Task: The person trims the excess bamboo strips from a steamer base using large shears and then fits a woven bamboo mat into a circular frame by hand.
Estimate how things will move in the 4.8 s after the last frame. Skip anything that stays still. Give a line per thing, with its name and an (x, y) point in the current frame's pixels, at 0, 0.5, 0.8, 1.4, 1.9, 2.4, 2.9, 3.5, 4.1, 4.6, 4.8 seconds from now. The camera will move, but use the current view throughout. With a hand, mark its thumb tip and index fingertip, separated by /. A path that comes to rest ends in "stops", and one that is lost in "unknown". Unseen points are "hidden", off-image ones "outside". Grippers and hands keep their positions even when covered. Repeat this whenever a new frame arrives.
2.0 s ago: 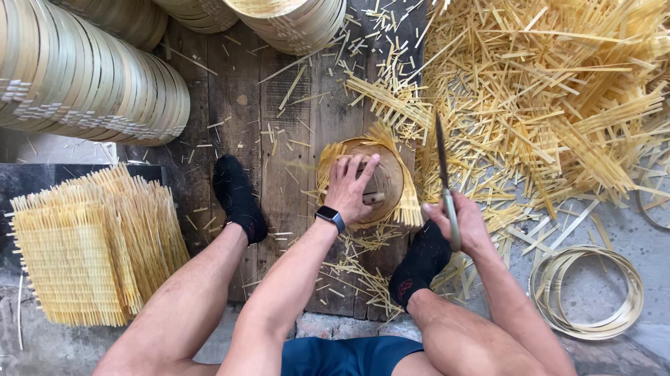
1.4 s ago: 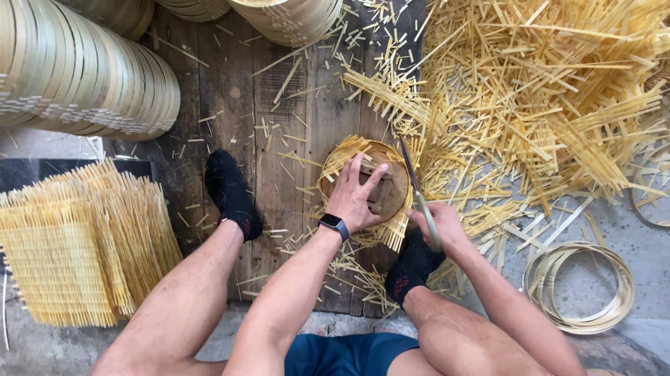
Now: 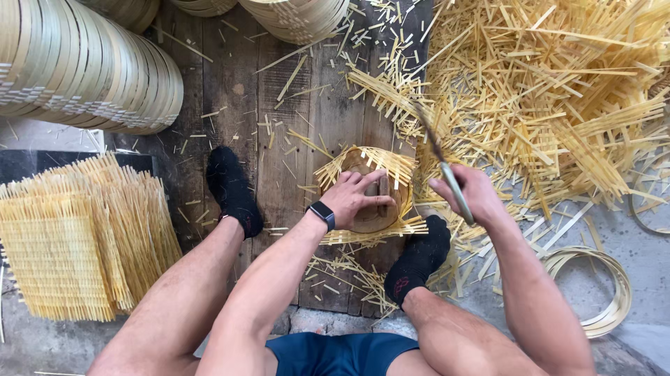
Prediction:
large shears with green handles: (445, 167) (438, 189) (441, 177) (437, 176) (442, 176) (442, 176) (431, 167) (420, 168) (427, 170) (425, 170) (442, 180)
round wooden mold with block handle: (366, 191) (376, 178) (377, 176) (379, 181) (379, 181) (379, 185) (378, 186) (374, 190) (374, 179) stops
round woven bamboo steamer base: (365, 192) (372, 179) (373, 177) (375, 182) (375, 181) (377, 185) (378, 186) (373, 189) (374, 179) stops
fringed woven bamboo offcut: (379, 161) (342, 155) (342, 153) (360, 146) (381, 144) (394, 154) (414, 165) (403, 147) (438, 148) (393, 143) (410, 151)
left hand: (354, 224)/(396, 203) (402, 198)/(378, 153) (398, 197)/(377, 151) (386, 211)/(392, 162) (394, 210)/(377, 154) (399, 204)/(388, 159) (392, 214)/(401, 172) (375, 221)/(399, 192) (390, 200)/(366, 154) (380, 207)/(382, 157) (369, 210)/(391, 165)
right hand: (429, 183)/(447, 192) (441, 207)/(460, 198) (435, 185)/(462, 178) (448, 183)/(457, 185) (458, 180)/(468, 179) (454, 179)/(469, 180) (438, 180)/(458, 169) (438, 176)/(450, 166) (430, 188)/(456, 167) (428, 176)/(453, 166) (454, 181)/(464, 176)

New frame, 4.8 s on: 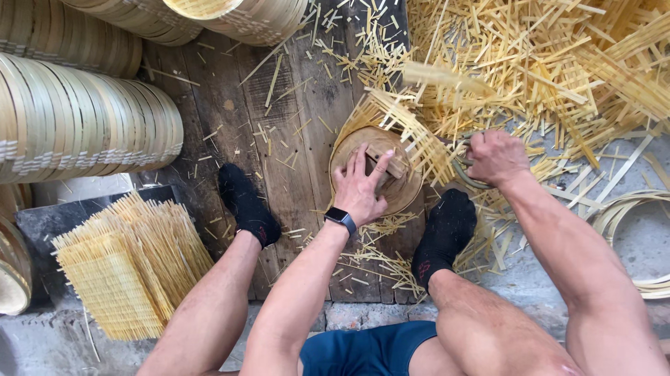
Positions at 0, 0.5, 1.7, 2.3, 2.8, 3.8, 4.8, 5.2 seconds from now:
large shears with green handles: (456, 155) (448, 155) (438, 158) (501, 125) (550, 109) (515, 125) stops
round wooden mold with block handle: (376, 170) (370, 172) (368, 183) (363, 175) (371, 168) (369, 167) (373, 166) (379, 144)
round woven bamboo steamer base: (376, 170) (367, 172) (359, 184) (355, 176) (369, 167) (372, 167) (376, 169) (381, 148)
fringed woven bamboo offcut: (414, 131) (410, 118) (414, 165) (394, 133) (471, 77) (498, 37) stops
left hand: (378, 200)/(391, 151) (407, 181)/(364, 141) (382, 215)/(398, 172) (394, 180)/(364, 145) (402, 181)/(368, 138) (385, 121)/(379, 117) (333, 163)/(330, 162) (362, 183)/(366, 180)
right hand: (469, 153)/(480, 145) (462, 149)/(472, 145) (464, 156)/(467, 152) (491, 135)/(492, 150) (523, 134)/(552, 139) (410, 158)/(416, 161) (417, 172)/(423, 171) (407, 174)/(407, 178)

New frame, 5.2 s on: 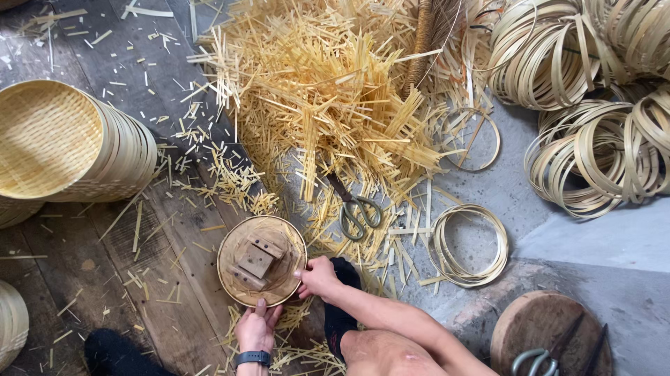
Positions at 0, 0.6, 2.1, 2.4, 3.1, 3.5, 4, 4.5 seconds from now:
round wooden mold with block handle: (262, 260) (268, 263) (336, 250) (341, 250) (340, 251) (340, 251) (346, 253) (327, 256)
round woven bamboo steamer base: (262, 261) (249, 262) (236, 244) (127, 165) (35, 156) (28, 136) stops
left hand: (261, 302)/(264, 298) (242, 283)/(230, 265) (267, 285)/(268, 262) (121, 228)/(132, 212) (75, 209)/(86, 194) (95, 201)/(80, 178) (46, 226)/(69, 214) (87, 201)/(101, 194)
right hand: (295, 273)/(297, 277) (259, 277)/(276, 246) (352, 256)/(341, 246) (357, 253)/(346, 241) (355, 255)/(349, 240) (357, 255)/(350, 240) (367, 259)/(357, 243) (355, 261)/(341, 247)

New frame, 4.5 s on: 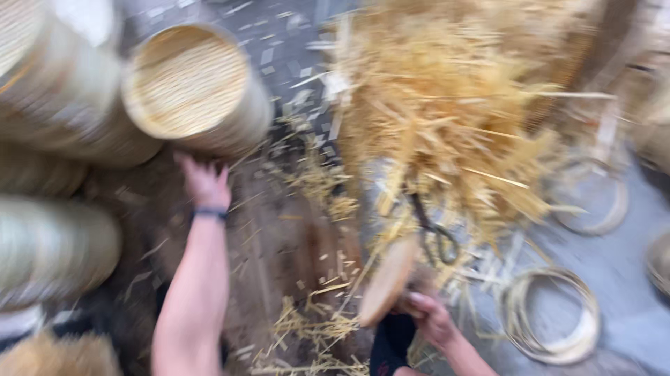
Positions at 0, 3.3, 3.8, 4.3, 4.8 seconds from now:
round wooden mold with block handle: (390, 281) (303, 346) stops
square woven bamboo mat: outside outside outside outside (296, 281)
right hand: (420, 297)/(407, 276) (377, 279)/(372, 277) (381, 263)/(376, 262) (384, 260)/(380, 261) (401, 266)/(378, 268)

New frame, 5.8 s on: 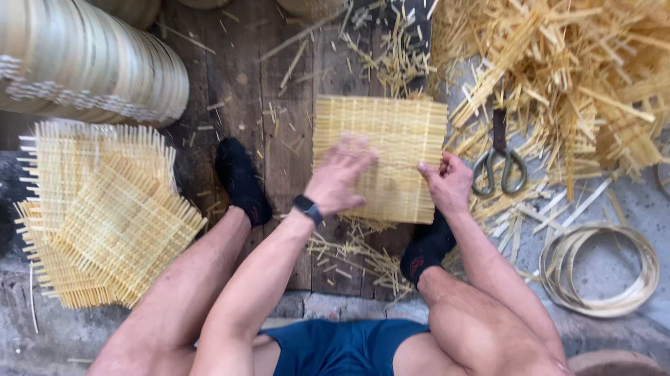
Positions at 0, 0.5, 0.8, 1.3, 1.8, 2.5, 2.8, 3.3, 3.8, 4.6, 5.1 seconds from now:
square woven bamboo mat: (379, 159) (385, 148) (388, 144) (390, 138) (381, 162) stops
thin bamboo hoop: (600, 269) (600, 269) (600, 269) (600, 269) outside outside outside (597, 177) (427, 149) (447, 272) (411, 145)
left hand: (356, 189)/(365, 146) (362, 206)/(382, 167) (357, 203)/(377, 164) (357, 199)/(376, 157) (382, 180)/(384, 133) (388, 162)/(387, 133) (408, 171)/(410, 141) (495, 161)/(519, 151) (438, 169)/(432, 153) (383, 131)/(382, 190) (302, 91)/(323, 114)
right hand: (422, 165)/(430, 154) (417, 160)/(425, 150) (456, 163)/(468, 156) (560, 273)/(571, 275) outside outside outside outside (479, 194)/(480, 174) (406, 215)/(408, 208) (560, 126)/(506, 130)

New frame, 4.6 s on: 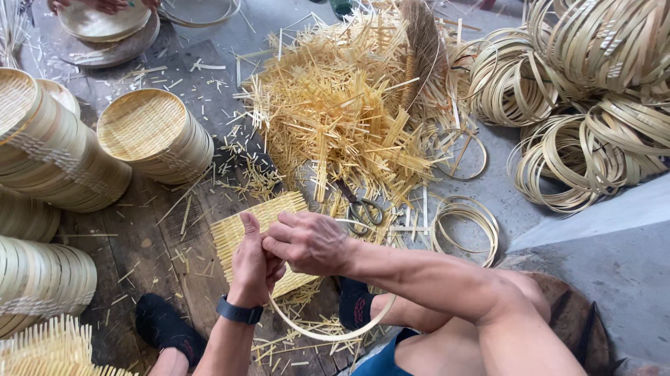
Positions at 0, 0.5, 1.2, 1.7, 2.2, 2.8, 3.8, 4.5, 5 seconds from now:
square woven bamboo mat: (262, 242) (262, 242) (262, 242) (262, 242) (262, 242) (262, 242) (265, 252) (261, 248) (265, 256)
thin bamboo hoop: (331, 280) (265, 218) (267, 232) (279, 263) (278, 266) (286, 268) (282, 268) stops
left hand: (243, 216)/(262, 252) (183, 213)/(201, 221) (200, 231)/(214, 236) (238, 278)/(232, 274) (240, 289)/(233, 284) (248, 287)/(241, 283) (265, 238)/(265, 234) (263, 238)/(263, 237) (263, 232)/(262, 239)
right hand: (276, 249)/(274, 243) (320, 173)/(305, 186) (315, 190)/(312, 201) (311, 244)/(312, 236) (310, 247)/(312, 241) (315, 245)/(319, 240) (275, 323)/(256, 285) (277, 315)/(260, 286) (273, 232)/(272, 231)

